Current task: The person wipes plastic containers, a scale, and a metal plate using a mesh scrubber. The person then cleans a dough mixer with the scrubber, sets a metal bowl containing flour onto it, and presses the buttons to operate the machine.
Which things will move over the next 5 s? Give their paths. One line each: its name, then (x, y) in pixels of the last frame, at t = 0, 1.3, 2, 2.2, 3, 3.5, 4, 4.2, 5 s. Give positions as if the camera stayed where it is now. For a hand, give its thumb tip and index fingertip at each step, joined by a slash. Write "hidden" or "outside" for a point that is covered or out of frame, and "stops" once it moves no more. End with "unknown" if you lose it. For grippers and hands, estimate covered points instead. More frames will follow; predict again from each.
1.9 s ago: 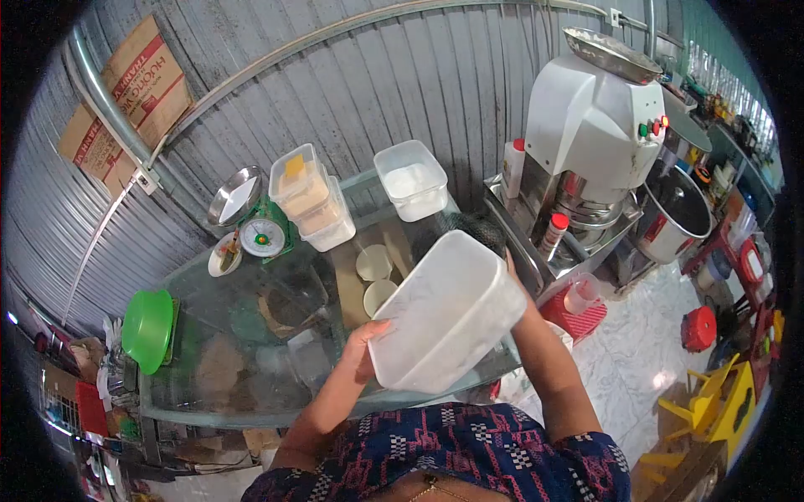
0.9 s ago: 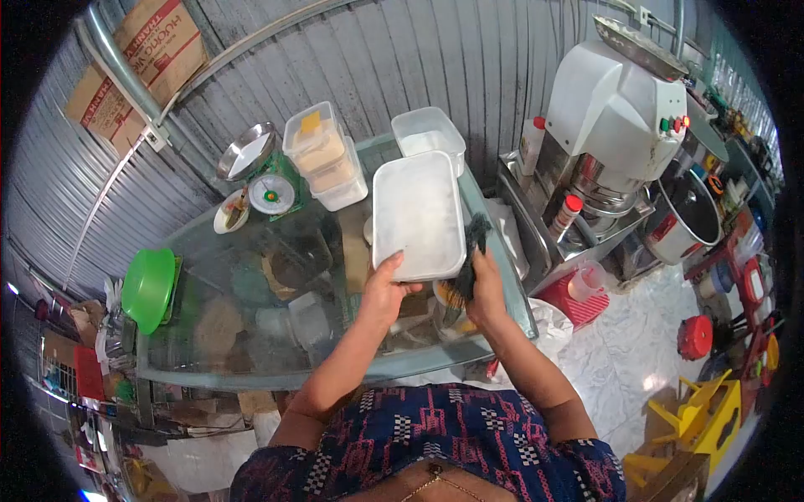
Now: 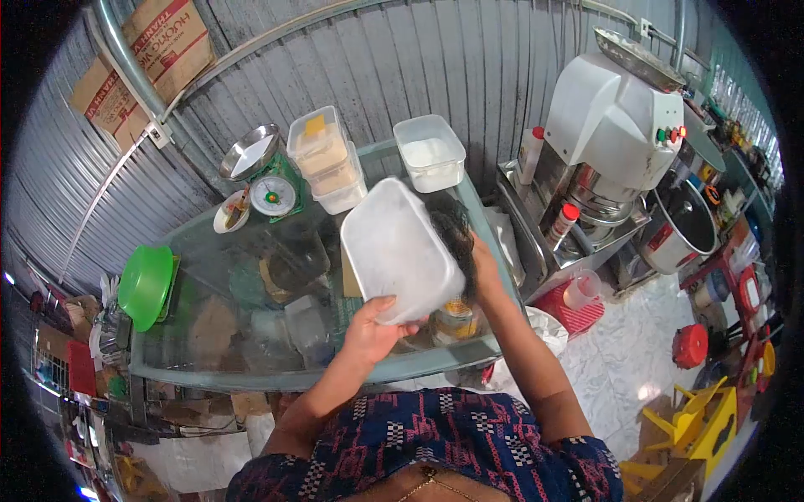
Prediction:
white lidded plastic container: (400, 251) (319, 258) (321, 248) stops
clear plastic container of white powder: (430, 153) (430, 153) (430, 153) (432, 148) (426, 227) (423, 249) (424, 232) (431, 240) (440, 248)
dark mesh scrubber: (455, 241) (382, 284) (478, 226) (479, 225) (496, 199) (416, 200) (422, 248) (454, 184) (475, 202)
left hand: (385, 295)/(407, 287) (304, 275)/(311, 281) (420, 171)/(414, 183) (420, 160)/(408, 173) (398, 265)/(397, 268) (391, 274)/(388, 273) (390, 272)/(386, 257) (392, 271)/(390, 258) (404, 281)/(404, 263)
right hand: (457, 239)/(445, 223) (385, 310)/(381, 285) (469, 247)/(477, 226) (470, 245)/(478, 225) (493, 207)/(498, 197) (417, 223)/(414, 196) (434, 278)/(424, 255) (452, 198)/(454, 189) (472, 192)/(460, 200)

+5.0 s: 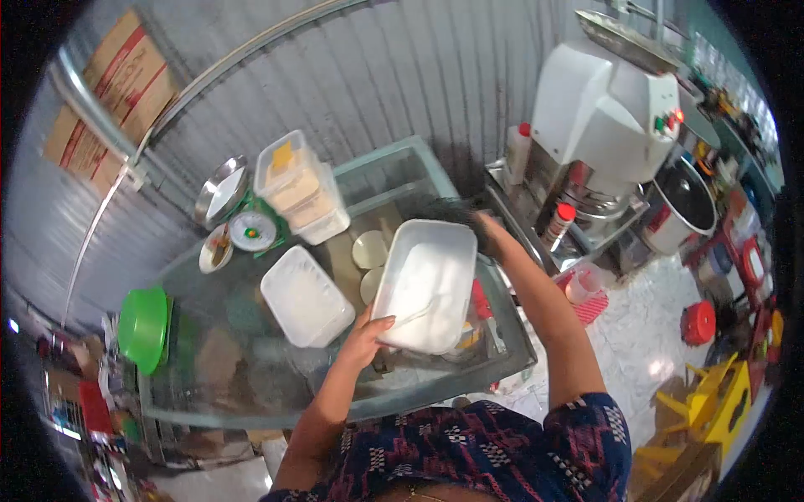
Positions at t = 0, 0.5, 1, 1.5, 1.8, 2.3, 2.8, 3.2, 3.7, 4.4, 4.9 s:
white lidded plastic container: (306, 297) (306, 297) (306, 297) (306, 297) (306, 297) (309, 297) (380, 177) (386, 147) stops
clear plastic container of white powder: (426, 286) (402, 258) (395, 186) stops
dark mesh scrubber: (462, 221) (460, 284) (472, 298) (475, 280) (438, 241) (432, 348) (481, 325) (485, 326) (460, 270) (414, 260) (294, 318)
left hand: (392, 322)/(391, 298) (375, 301)/(380, 287) (377, 199)/(370, 199) (379, 199)/(366, 203) (269, 317)/(243, 307) (292, 312)/(292, 305) (349, 183)/(363, 190) (367, 143)/(377, 153) (406, 251)/(390, 220) (433, 279)/(428, 247) (297, 342)/(284, 320)
right hand: (457, 210)/(446, 220) (459, 270)/(446, 280) (473, 331)/(477, 302) (473, 314)/(478, 285) (429, 268)/(437, 243) (428, 378)/(422, 350) (472, 356)/(480, 328) (476, 355)/(486, 327) (436, 295)/(452, 269) (446, 347)/(467, 314) (465, 352)/(483, 334)

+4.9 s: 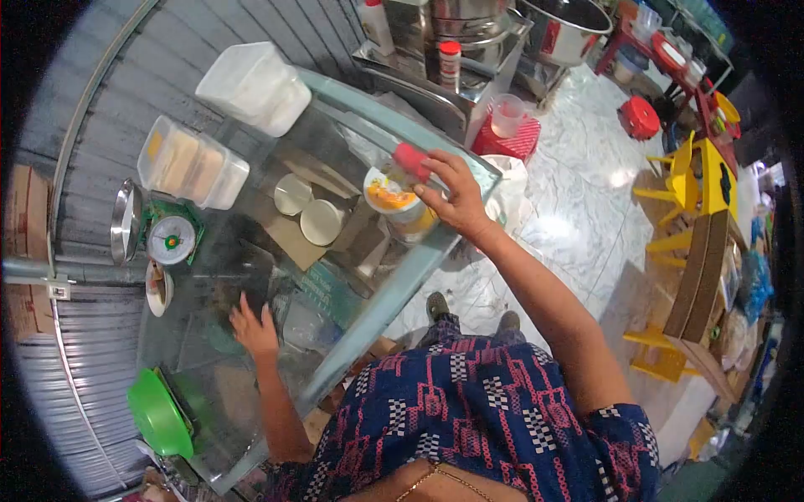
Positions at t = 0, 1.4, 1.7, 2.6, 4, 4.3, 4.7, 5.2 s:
dark mesh scrubber: (249, 286) (486, 287) (496, 266) (475, 214) (498, 191) (462, 226) (469, 227) (474, 133)
left hand: (266, 306)/(242, 294) (466, 303)/(489, 269) (504, 315)/(508, 247) (490, 181)/(483, 145) (488, 185)/(471, 147) (484, 187)/(468, 147) (486, 185)/(470, 146) (489, 183)/(475, 143)
right hand: (422, 194)/(428, 165) (511, 289)/(512, 265) (516, 250)/(518, 237) (486, 204)/(482, 207) (494, 183)/(497, 175) (469, 222)/(466, 224) (464, 215)/(464, 218) (467, 112)/(463, 112)

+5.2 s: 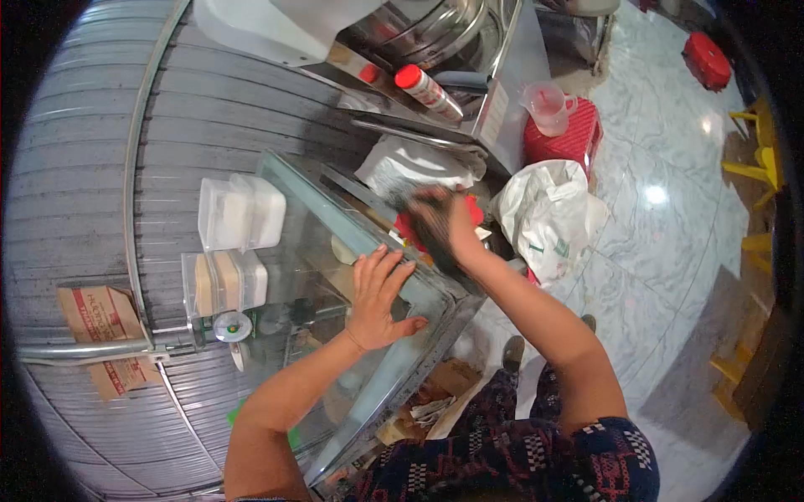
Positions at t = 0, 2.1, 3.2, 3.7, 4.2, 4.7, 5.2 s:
dark mesh scrubber: (430, 228) (466, 176) (400, 163) (354, 127) (359, 128) (418, 164) (398, 157)
left hand: (428, 321)/(410, 265) (370, 259)/(347, 225) (340, 222)/(324, 209) (336, 221)/(321, 207) (338, 223)/(323, 208) (340, 223)/(324, 210) (343, 219)/(327, 207)
right hand: (410, 204)/(412, 199) (444, 165)/(439, 160) (410, 150)/(390, 145) (359, 136)/(350, 133) (366, 138)/(363, 138) (417, 156)/(408, 153) (395, 146)/(385, 146)

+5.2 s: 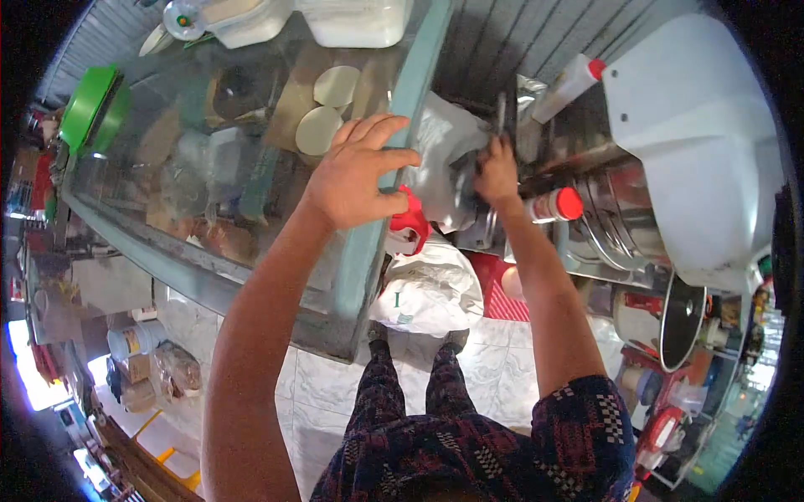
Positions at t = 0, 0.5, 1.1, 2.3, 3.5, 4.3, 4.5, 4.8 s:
dark mesh scrubber: (471, 176) (528, 260) (609, 313) (578, 304) (528, 358) (557, 378) (554, 376) (518, 360)
gray plastic pipe: (558, 243) (558, 243) (558, 243) (551, 251) (535, 313) (543, 298) (535, 303) (484, 290)
left hand: (400, 196)/(412, 162) (405, 197)/(421, 164) (406, 194)/(428, 165) (566, 292)/(552, 275) (513, 380)/(502, 381) (525, 384)/(517, 365) (501, 367)/(495, 366) (517, 316)/(513, 309)
right hand: (484, 171)/(482, 158) (523, 271)/(533, 251) (625, 309)/(630, 302) (582, 306)/(587, 294) (531, 352)/(535, 336) (547, 379)/(551, 361) (534, 390)/(546, 364) (495, 390)/(503, 359)

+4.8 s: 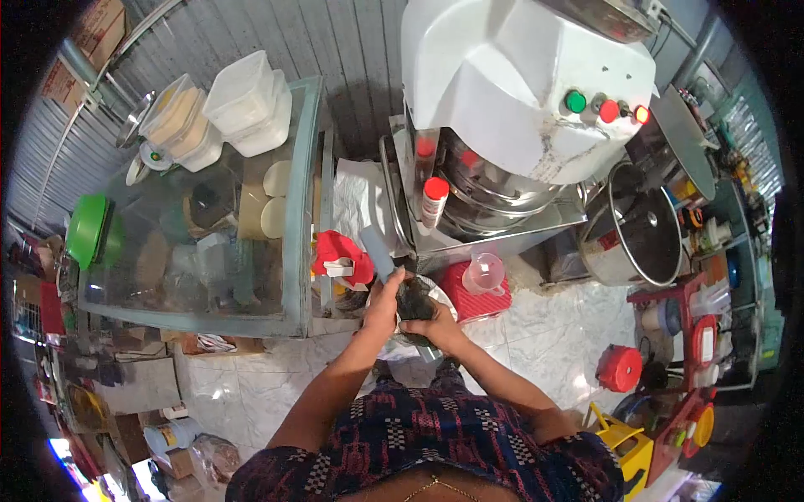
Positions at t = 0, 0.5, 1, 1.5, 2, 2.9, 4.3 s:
dark mesh scrubber: (416, 302) (432, 289) (446, 202) (422, 216) (489, 256) (499, 173) (294, 218)
gray plastic pipe: (387, 270) (402, 228) (400, 229) (406, 239) (423, 256) (375, 239) (231, 255)
slim labeled canister with red cap: (433, 202) (433, 202) (433, 202) (451, 231) (475, 273) (434, 228) (275, 240)
left hand: (397, 270)/(404, 271) (414, 251)/(412, 248) (413, 256)/(406, 250) (420, 277)/(405, 262) (442, 278)/(449, 270) (384, 251)/(419, 239) (265, 287)/(253, 266)
right hand: (404, 328)/(406, 306) (422, 309)/(424, 297) (448, 214)/(449, 186) (435, 224)/(427, 201) (495, 269)/(491, 230) (529, 149)/(506, 141) (269, 266)/(269, 235)

